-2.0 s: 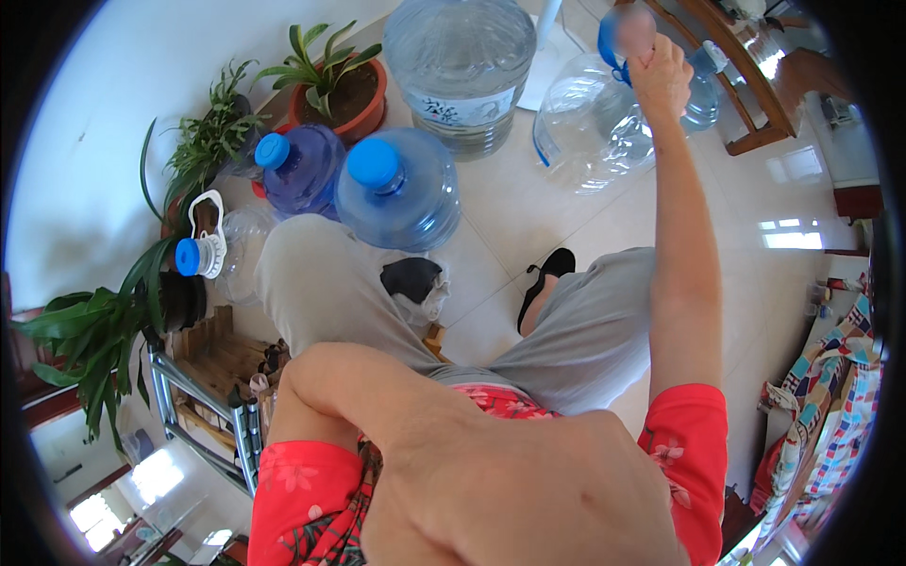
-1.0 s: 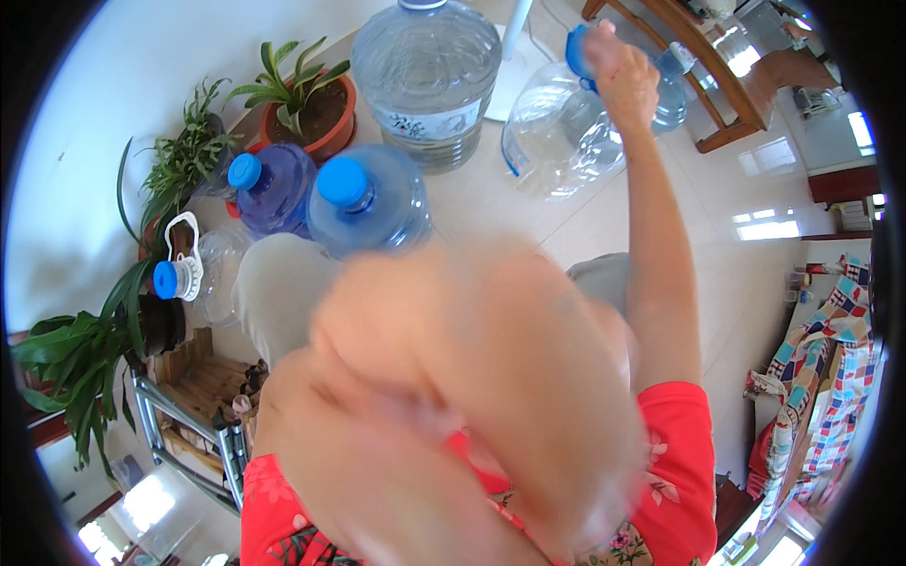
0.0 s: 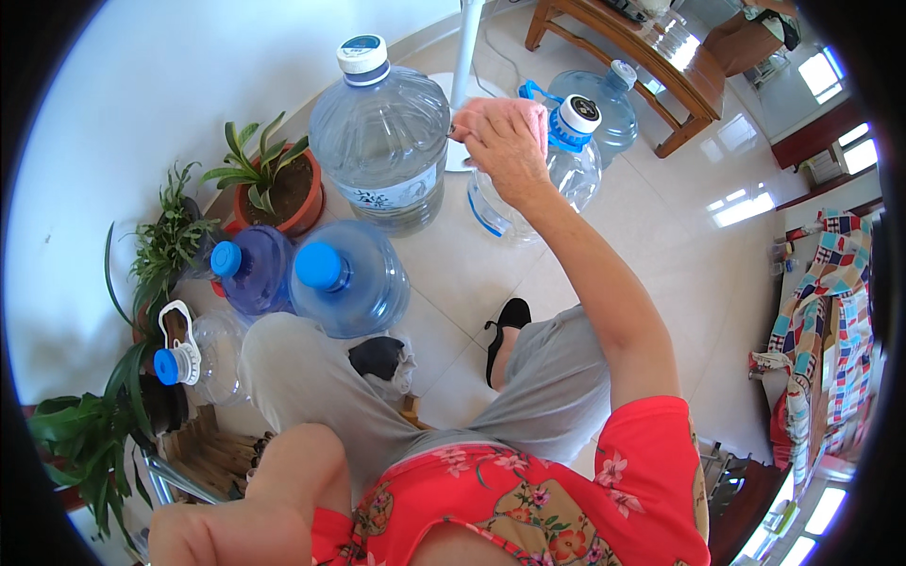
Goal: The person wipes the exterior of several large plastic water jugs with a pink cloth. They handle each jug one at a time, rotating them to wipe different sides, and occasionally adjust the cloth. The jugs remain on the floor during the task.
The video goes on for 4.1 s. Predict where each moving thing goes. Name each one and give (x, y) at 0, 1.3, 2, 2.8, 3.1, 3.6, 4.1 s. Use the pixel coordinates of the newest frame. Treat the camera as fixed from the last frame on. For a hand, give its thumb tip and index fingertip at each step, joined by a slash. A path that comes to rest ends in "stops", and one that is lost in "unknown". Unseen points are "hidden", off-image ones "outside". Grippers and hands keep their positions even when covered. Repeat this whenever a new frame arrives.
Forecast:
pink cloth: (501, 119) (593, 142) (567, 152) (550, 148) (555, 205) (525, 172) (535, 204)
clear plastic jug with blue handle and black-and-white cap: (538, 177) (539, 198) (543, 220) (519, 212) (520, 212) (500, 242) (501, 241)
right hand: (475, 162)/(466, 141) (579, 171)/(574, 138) (553, 146)/(534, 134) (550, 162)/(548, 145) (547, 191)/(548, 181) (528, 190)/(516, 186) (529, 185)/(524, 188)

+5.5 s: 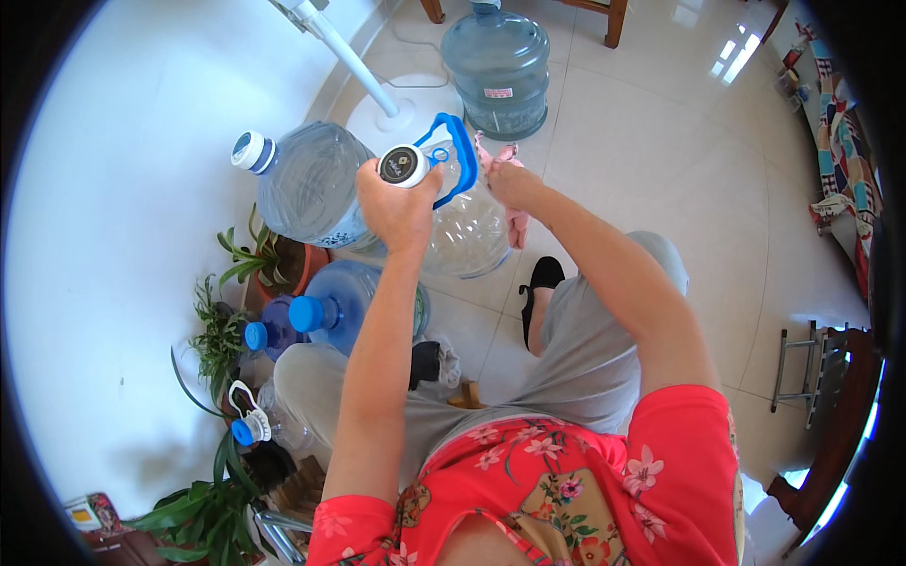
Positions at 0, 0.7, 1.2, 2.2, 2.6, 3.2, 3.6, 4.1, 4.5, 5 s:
pink cloth: (504, 184) (490, 171) (442, 141) (449, 145) (487, 168) (466, 134) (494, 157) (443, 156) (499, 183) (452, 145)
left hand: (441, 169)/(390, 165) (437, 179)/(394, 160) (440, 190)/(393, 160) (457, 195)/(406, 175) (443, 183)/(388, 185) (431, 200)/(380, 177) (420, 160)/(381, 124) (437, 185)/(421, 143) (435, 180)/(411, 148) (440, 147)/(405, 134)
right hand: (482, 184)/(483, 167) (477, 155)/(475, 155) (458, 171)/(452, 147) (458, 150)/(455, 140) (474, 160)/(479, 161) (472, 146)/(470, 133) (487, 142)/(488, 147) (428, 145)/(420, 143) (479, 150)/(481, 176) (464, 175)/(449, 148)

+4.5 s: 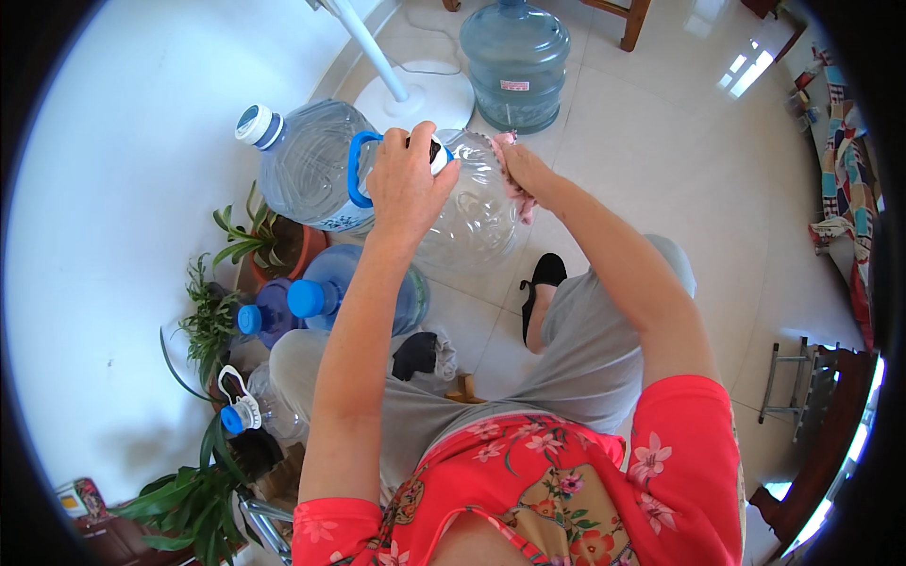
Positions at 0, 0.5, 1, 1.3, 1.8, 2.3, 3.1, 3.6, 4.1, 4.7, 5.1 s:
pink cloth: (512, 175) (472, 132) (524, 193) (495, 160) (490, 125) (525, 188) (516, 158) (495, 252) (531, 176) (503, 142) (502, 161)
clear plastic jug with blue handle and black-and-white cap: (456, 201) (464, 192) (466, 188) (459, 189) (459, 188) (466, 186) (458, 185) (460, 183) (459, 184) (468, 219) (466, 240)
left hand: (453, 167)/(431, 131) (460, 133)/(424, 116) (466, 153)/(442, 119) (461, 141)/(434, 119) (463, 147)/(429, 124) (466, 126)/(425, 117) (460, 131)/(416, 119) (460, 127)/(421, 115) (458, 140)/(423, 120) (436, 256)/(436, 207) (439, 267)/(414, 192)
right hand: (495, 140)/(494, 167) (481, 164)/(468, 135) (511, 184)/(515, 173) (490, 192)/(489, 174) (495, 115)/(488, 120) (525, 156)/(516, 173) (516, 142)/(501, 153) (506, 230)/(502, 242) (529, 177)/(520, 172) (517, 161)/(509, 156) (517, 174)/(516, 170)

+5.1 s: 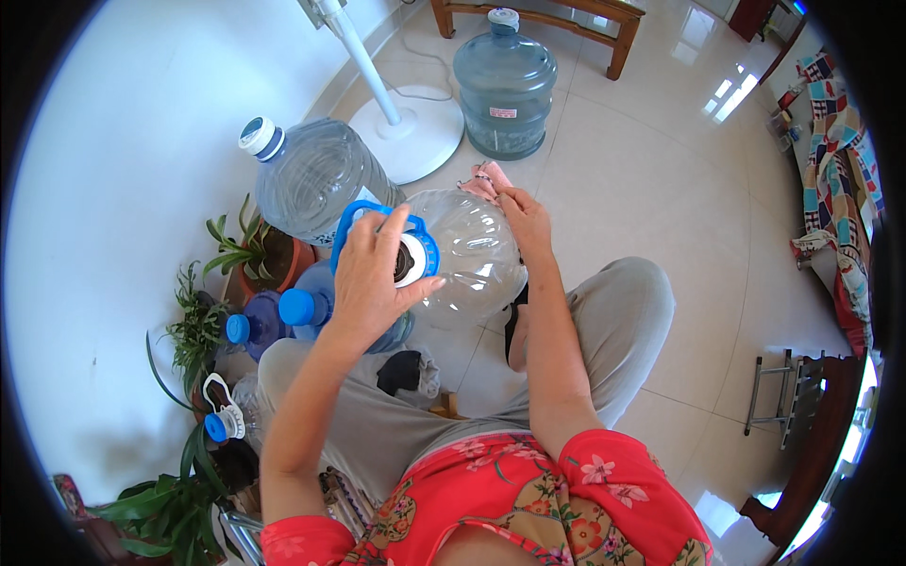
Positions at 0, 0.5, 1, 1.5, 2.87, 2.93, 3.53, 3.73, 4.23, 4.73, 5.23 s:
pink cloth: (488, 184) (489, 203) (513, 164) (428, 196) (426, 164) (417, 170) (419, 169) (423, 171) (448, 173) (497, 179) (458, 191)
clear plastic jug with blue handle and black-and-white cap: (453, 255) (442, 255) (452, 234) (457, 261) (439, 253) (447, 244) (449, 242) (453, 228) (446, 247) (450, 261) (452, 268)
left hand: (426, 280)/(406, 207) (436, 258)/(413, 216) (452, 279)/(447, 236) (462, 312)/(476, 297) (424, 298)/(424, 249) (426, 300)/(432, 254) (429, 274)/(388, 232) (429, 261)/(398, 238) (422, 273)/(394, 249) (419, 295)/(401, 268) (423, 313)/(417, 288)
right hand: (502, 197)/(501, 193) (494, 208)/(497, 207) (519, 178)/(529, 171) (450, 192)/(448, 179) (456, 189)/(458, 159) (448, 194)/(446, 163) (439, 197)/(440, 170) (440, 198)/(442, 180) (467, 179)/(467, 172) (504, 187)/(507, 183) (460, 184)/(469, 181)

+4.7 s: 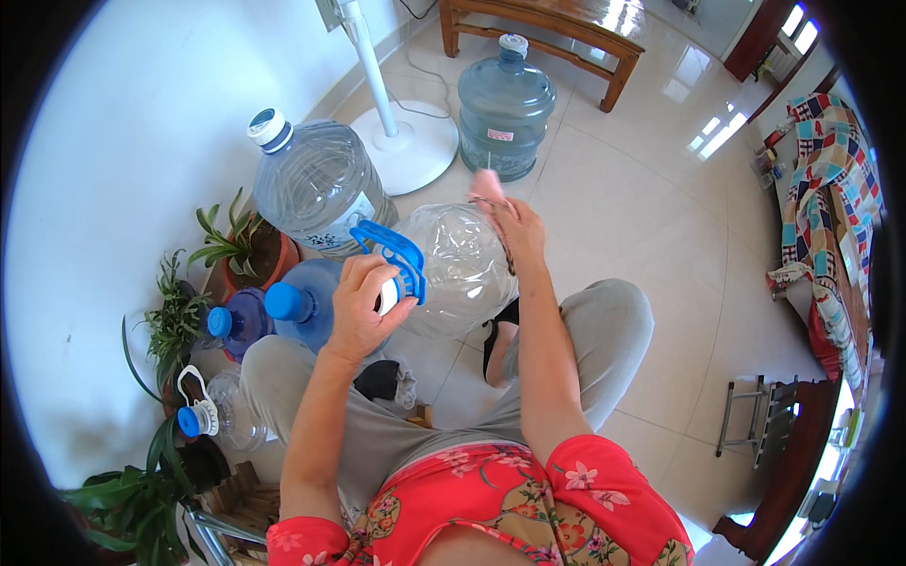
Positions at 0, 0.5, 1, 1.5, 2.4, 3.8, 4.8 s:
pink cloth: (491, 198) (451, 206) (521, 215) (460, 205) (534, 219) (494, 201) (574, 158)
clear plastic jug with blue handle and black-and-white cap: (444, 272) (446, 282) (457, 278) (454, 284) (445, 254) (421, 261) (421, 252)
left hand: (412, 302)/(398, 273) (413, 320)/(411, 295) (412, 328)/(413, 308) (424, 338)/(429, 321) (411, 290)/(395, 270) (415, 287)/(382, 249) (412, 233)/(402, 180)
right hand: (498, 207)/(500, 204) (455, 200)/(463, 198) (520, 210)/(524, 214) (468, 206)/(471, 199) (526, 222)/(523, 229) (505, 196)/(504, 188) (593, 148)/(584, 138)

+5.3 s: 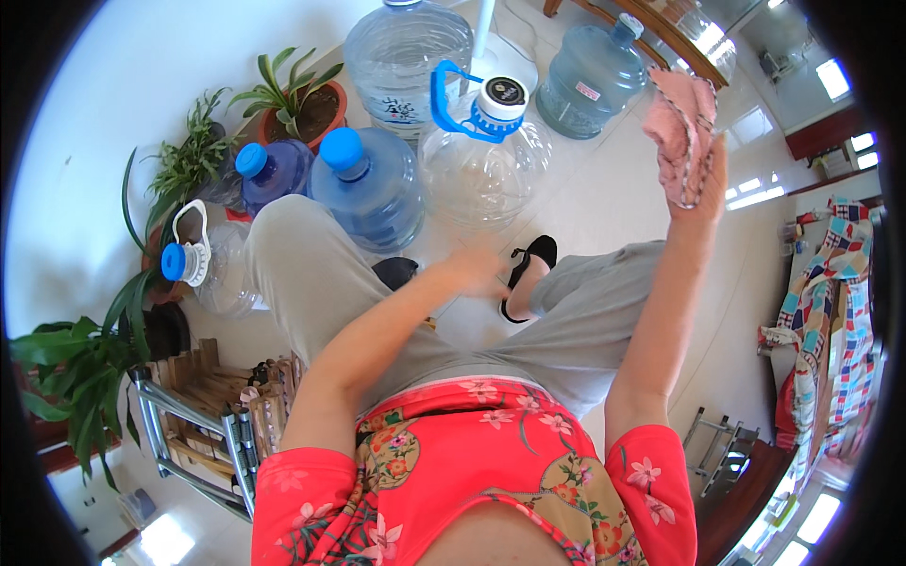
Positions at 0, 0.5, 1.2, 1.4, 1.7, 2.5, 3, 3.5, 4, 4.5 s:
pink cloth: (681, 130) (589, 62) (562, 56) (541, 63) (533, 57) (599, 52) (590, 37) (560, 34) (560, 33) (476, 59)
small wooden folding stool: (428, 324) (450, 335) (476, 347) (463, 345) (450, 343) (495, 327) (510, 326) (506, 321) (516, 318) (517, 330)
left hand: (503, 296)/(499, 275) (486, 342)/(460, 337) (465, 374)/(458, 369) (467, 381)/(462, 380) (495, 368)/(492, 370) (567, 309)/(554, 311) (544, 293)/(521, 304) (526, 309)/(496, 325) (539, 322)/(521, 336) (574, 338)/(547, 358)
right hand: (716, 132)/(691, 101) (613, 48)/(606, 46) (581, 51)/(581, 48) (560, 63)/(565, 55) (556, 47)/(555, 45) (624, 52)/(621, 53) (598, 28)/(595, 24) (565, 21)/(561, 20) (574, 20)/(564, 17) (512, 86)/(497, 49)

